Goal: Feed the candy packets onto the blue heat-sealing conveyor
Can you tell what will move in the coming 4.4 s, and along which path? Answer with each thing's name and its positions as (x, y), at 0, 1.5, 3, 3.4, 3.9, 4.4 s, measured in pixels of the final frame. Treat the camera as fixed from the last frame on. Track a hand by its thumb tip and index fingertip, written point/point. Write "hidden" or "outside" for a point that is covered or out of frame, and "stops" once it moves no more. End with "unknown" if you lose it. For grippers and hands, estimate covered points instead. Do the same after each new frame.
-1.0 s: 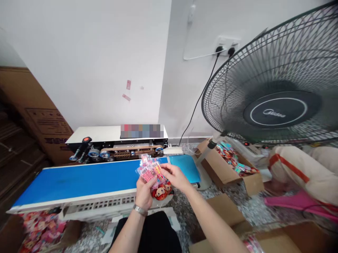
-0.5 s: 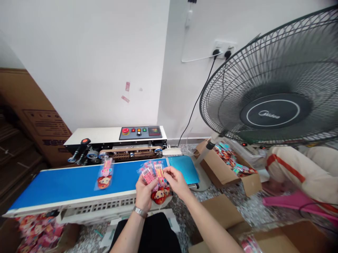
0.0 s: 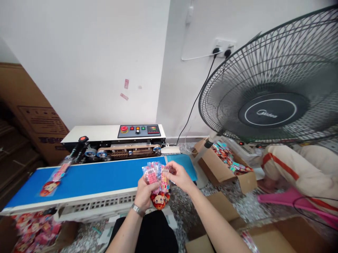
bunch of pink candy packets: (155, 183) (149, 179) (153, 180) (156, 182) (155, 183) hidden
cartoon-face candy packet: (165, 183) (169, 164) (52, 182) hidden hidden hidden
cartoon-face candy packet: hidden hidden hidden (163, 182) (163, 184) (169, 165)
left hand: (162, 182)/(157, 173) (155, 175)/(150, 170) (157, 176)/(154, 171) (161, 180)/(159, 176) (160, 180)/(159, 176) (158, 177)/(153, 173)
right hand: (164, 173)/(165, 169) (170, 156)/(171, 155) (159, 173)/(158, 174) (160, 174)/(157, 168) (160, 175)/(158, 167) (169, 158)/(170, 157)

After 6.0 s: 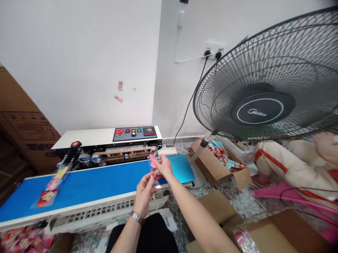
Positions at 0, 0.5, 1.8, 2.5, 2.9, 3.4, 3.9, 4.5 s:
cartoon-face candy packet: (155, 164) (125, 177) hidden hidden hidden hidden hidden hidden
bunch of pink and yellow candy packets: hidden hidden hidden outside outside outside (206, 197) (163, 173)
left hand: (153, 176)/(154, 172) (162, 187)/(160, 186) outside outside outside outside/(254, 234) (213, 206)/(201, 186) (166, 175)/(159, 166)
right hand: (155, 159)/(157, 156) (199, 229)/(193, 217) unknown

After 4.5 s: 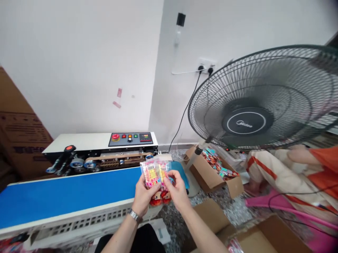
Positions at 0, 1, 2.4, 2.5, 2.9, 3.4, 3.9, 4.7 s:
bunch of pink and yellow candy packets: (157, 180) (152, 187) (135, 180) (137, 180) (140, 182) (141, 181) (135, 180) (131, 179)
cartoon-face candy packet: hidden hidden hidden hidden hidden (150, 176) (146, 178) (156, 170)
left hand: (160, 182)/(153, 172) (154, 186)/(148, 174) (138, 181)/(132, 170) (139, 181)/(133, 170) (142, 183)/(137, 171) (144, 182)/(138, 171) (141, 180)/(135, 172) (136, 178)/(128, 174)
right hand: (165, 177)/(167, 175) (163, 178)/(156, 169) (147, 166)/(147, 165) (145, 169)/(147, 170) (149, 166)/(149, 164) (151, 167)/(152, 160) (152, 168)/(152, 163) (159, 165)/(161, 164)

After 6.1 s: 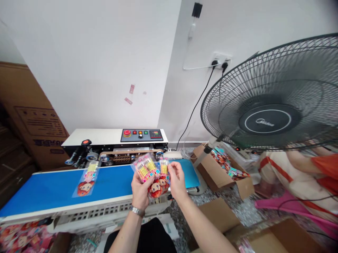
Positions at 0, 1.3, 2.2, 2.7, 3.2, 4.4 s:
cartoon-face candy packet: (164, 176) (162, 168) (91, 179) (91, 179) hidden hidden
cartoon-face candy packet: hidden hidden (165, 165) (161, 169) (125, 174) hidden
left hand: (154, 175)/(146, 168) (154, 177)/(146, 169) (154, 176)/(148, 170) (152, 175)/(147, 170) (154, 174)/(148, 169) (147, 172)/(140, 170)
right hand: (168, 165)/(168, 167) (164, 158)/(165, 154) (167, 162)/(167, 158) (164, 161)/(164, 156) (162, 165)/(159, 163) (173, 159)/(173, 160)

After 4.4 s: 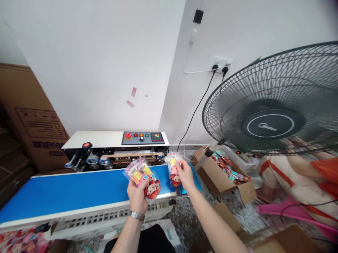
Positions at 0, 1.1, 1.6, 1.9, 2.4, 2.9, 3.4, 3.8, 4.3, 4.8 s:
bunch of pink and yellow candy packets: (144, 179) (147, 179) (152, 182) (150, 182) (153, 183) (152, 183) (155, 182) hidden hidden hidden
cartoon-face candy packet: (174, 171) (107, 180) (107, 180) (107, 180) hidden hidden hidden hidden hidden hidden
cartoon-face candy packet: hidden (172, 172) (142, 176) (116, 180) (116, 180) (116, 180) hidden hidden hidden hidden
cartoon-face candy packet: hidden hidden hidden (173, 172) (144, 176) (106, 181) (106, 181) hidden hidden hidden
cartoon-face candy packet: hidden hidden hidden hidden hidden (174, 172) (144, 176) (114, 180) stops
cartoon-face candy packet: hidden hidden hidden hidden hidden hidden hidden (173, 171) (141, 175) (141, 175)
cartoon-face candy packet: hidden hidden hidden hidden hidden hidden hidden (154, 186) (158, 186) (170, 171)
left hand: (149, 176)/(141, 174) (154, 178)/(147, 174) (157, 180)/(151, 173) (157, 180)/(150, 176) (159, 182)/(153, 173) (157, 180)/(150, 175) (159, 181)/(153, 174) (161, 180)/(153, 176) (157, 177)/(158, 175) (158, 178)/(156, 172)
right hand: (175, 162)/(175, 163) (173, 164)/(174, 164) (160, 171)/(159, 168) (173, 164)/(172, 164) (161, 172)/(160, 170) (176, 163)/(175, 165) (162, 172)/(161, 170) (173, 165)/(172, 164) (160, 181)/(159, 175) (169, 166)/(170, 165)

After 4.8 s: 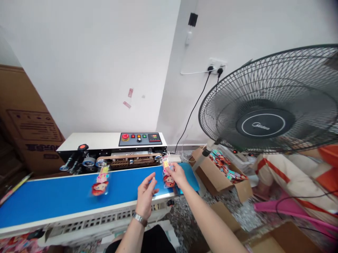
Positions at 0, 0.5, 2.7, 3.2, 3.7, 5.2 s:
cartoon-face candy packet: (167, 172) (138, 178) hidden hidden hidden hidden
bunch of pink and yellow candy packets: hidden hidden outside outside outside (247, 233)
left hand: (156, 179)/(154, 174) (161, 189)/(162, 184) outside outside outside unknown
right hand: (167, 167)/(168, 165) (176, 204)/(172, 195) outside outside outside (242, 220)/(237, 204)

